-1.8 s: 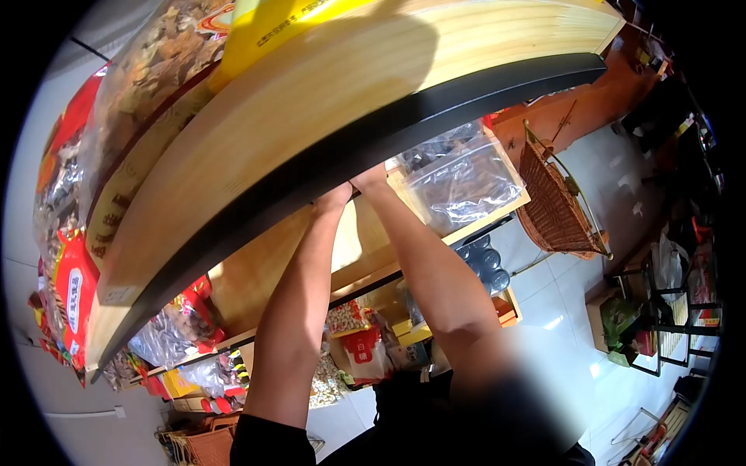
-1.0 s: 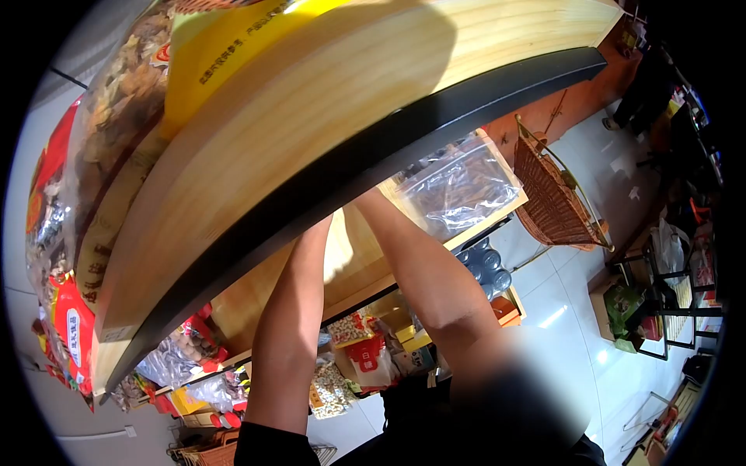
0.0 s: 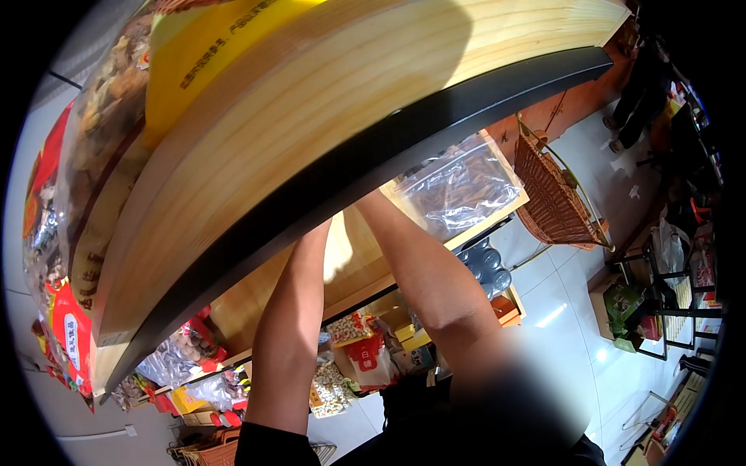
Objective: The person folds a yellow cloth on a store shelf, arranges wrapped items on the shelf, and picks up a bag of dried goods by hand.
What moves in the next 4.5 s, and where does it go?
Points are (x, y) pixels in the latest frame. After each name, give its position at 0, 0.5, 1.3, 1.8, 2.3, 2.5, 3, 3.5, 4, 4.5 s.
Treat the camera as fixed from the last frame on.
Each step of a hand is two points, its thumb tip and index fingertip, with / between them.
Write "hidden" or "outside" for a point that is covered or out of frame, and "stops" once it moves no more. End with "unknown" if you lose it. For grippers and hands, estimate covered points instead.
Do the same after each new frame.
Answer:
yellow cloth with black trim: hidden hidden (301, 204) (324, 220) (340, 236) (339, 240) (335, 262) (318, 272) (286, 294) (262, 312)
left hand: (326, 157)/(314, 149) (326, 158)/(312, 147) (324, 180)/(315, 189) (336, 222)/(326, 230) (326, 251)/(314, 256) (319, 255)/(304, 254) (328, 291)/(303, 291) (314, 310)/(289, 299) (290, 323)/(271, 318) (264, 337)/(250, 327)
right hand: (317, 145)/(328, 140) (313, 144)/(328, 134) (327, 166)/(334, 169) (346, 210)/(349, 217) (363, 210)/(373, 222) (363, 221)/(375, 225) (371, 271)/(360, 246) (356, 271)/(349, 255) (321, 294)/(310, 275) (285, 316)/(285, 305)

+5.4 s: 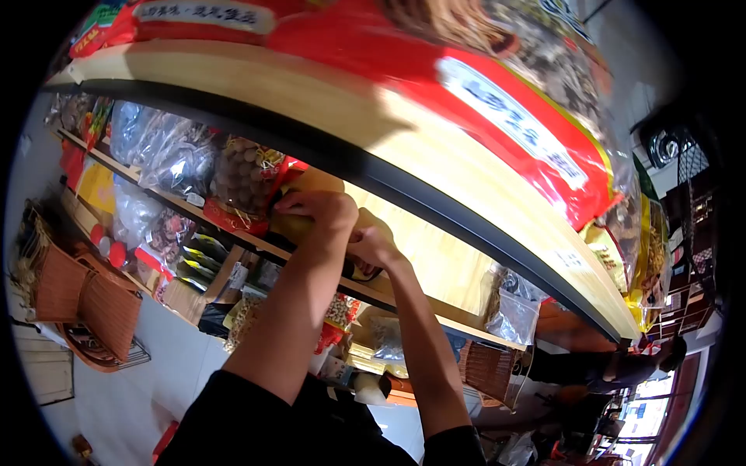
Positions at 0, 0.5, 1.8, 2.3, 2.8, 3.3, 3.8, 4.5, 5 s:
yellow cloth with black trim: (312, 214) (332, 206) (347, 180) (369, 171) (359, 179) (361, 180) (360, 189) (388, 213) (416, 232)
left hand: (302, 227)/(295, 191) (305, 224)/(317, 188) (372, 177)/(356, 146) (369, 193)/(355, 156) (343, 199)/(348, 169) (351, 196)/(352, 167) (350, 191)/(349, 168) (377, 228)/(395, 199) (398, 246)/(406, 217)
right hand: (342, 245)/(348, 250) (362, 247)/(368, 229) (369, 182)/(392, 161) (362, 197)/(387, 175) (381, 185)/(398, 167) (370, 176)/(379, 156) (376, 179)/(384, 165) (389, 237)/(403, 217) (427, 249)/(445, 239)

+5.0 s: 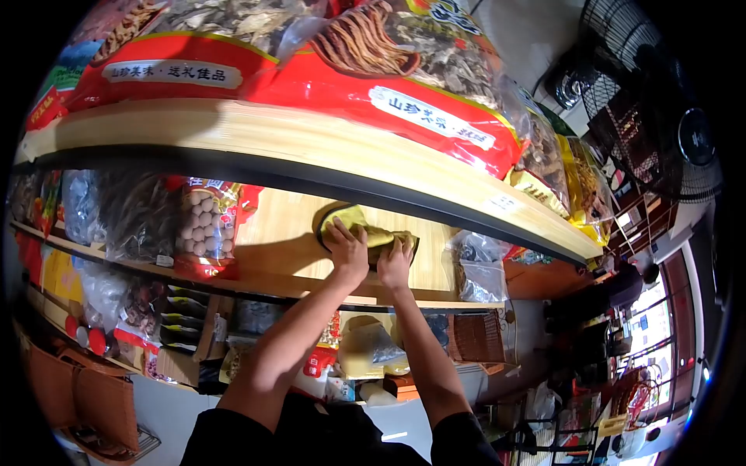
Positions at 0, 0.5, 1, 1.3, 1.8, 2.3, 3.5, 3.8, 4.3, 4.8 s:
yellow cloth with black trim: (369, 235) (367, 228) (372, 239) (369, 246) (371, 246) (374, 252) (380, 257) (382, 256) (389, 252) (398, 238)
left hand: (358, 252)/(356, 225) (355, 233)/(332, 210) (369, 212)/(357, 199) (366, 221)/(356, 212) (369, 252)/(365, 221) (369, 238)/(367, 223) (375, 259)/(373, 234) (376, 260)/(376, 234) (387, 260)/(386, 236) (394, 246)/(396, 222)
right hand: (384, 247)/(397, 234) (388, 221)/(406, 225) (385, 225)/(412, 224) (378, 230)/(394, 217) (383, 235)/(386, 216) (379, 250)/(377, 229) (388, 251)/(397, 231) (392, 251)/(403, 231) (389, 254)/(394, 229) (404, 234)/(410, 215)

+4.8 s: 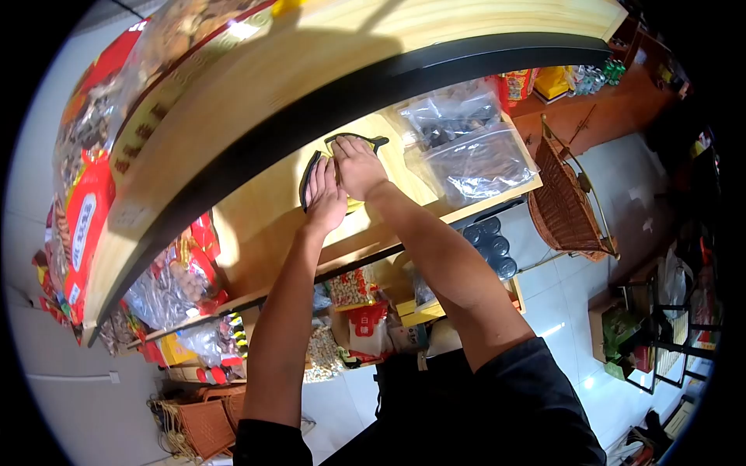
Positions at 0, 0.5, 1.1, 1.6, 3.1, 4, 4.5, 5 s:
yellow cloth with black trim: (339, 175) (345, 158) (348, 156) (366, 184) (379, 194) stops
left hand: (340, 186)/(329, 159) (346, 147)/(335, 126) (351, 161)/(337, 139) (362, 194)/(350, 167) (359, 187)/(347, 161) stops
right hand: (339, 168)/(335, 142) (346, 140)/(346, 122) (349, 145)/(356, 120) (370, 175)/(375, 146) (497, 206)/(498, 220) (497, 212)/(492, 210) stops

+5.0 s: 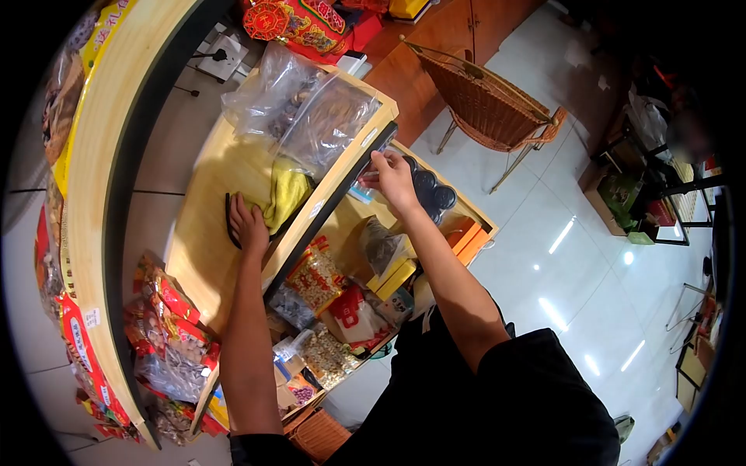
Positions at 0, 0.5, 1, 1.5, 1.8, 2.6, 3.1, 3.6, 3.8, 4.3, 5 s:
yellow cloth with black trim: (276, 201) (276, 202) (276, 203) (238, 259) (233, 272) (226, 281) (224, 283) (226, 282) (229, 280) (222, 295) (221, 301)
right hand: (372, 151)/(370, 155) (363, 157)/(371, 153) (340, 215)/(348, 191) (246, 265)/(240, 256) (246, 257)/(244, 252) (252, 266)/(245, 241) (246, 268)/(244, 249) (248, 267)/(246, 247) (251, 262)/(249, 241) (244, 285)/(238, 262) (237, 292)/(235, 277)

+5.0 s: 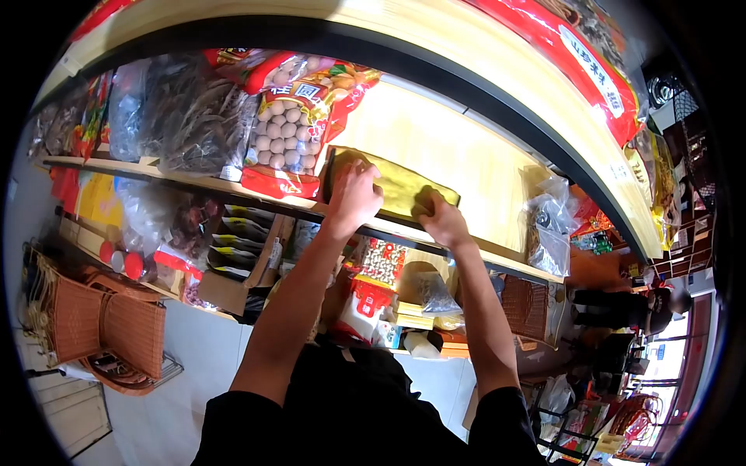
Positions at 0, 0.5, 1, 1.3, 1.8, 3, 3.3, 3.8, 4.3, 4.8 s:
yellow cloth with black trim: (394, 189) (404, 193) (376, 177) (393, 188) (432, 203) (401, 192) (404, 192) (380, 177) (441, 197) (378, 176)
right hand: (422, 213)/(428, 202) (436, 217)/(438, 207) (383, 202)/(388, 191) (423, 216)/(427, 205) (445, 216)/(473, 197) (410, 204)/(426, 176) (414, 204)/(428, 177) (382, 191)/(395, 161) (461, 220)/(469, 194) (377, 203)/(379, 176)

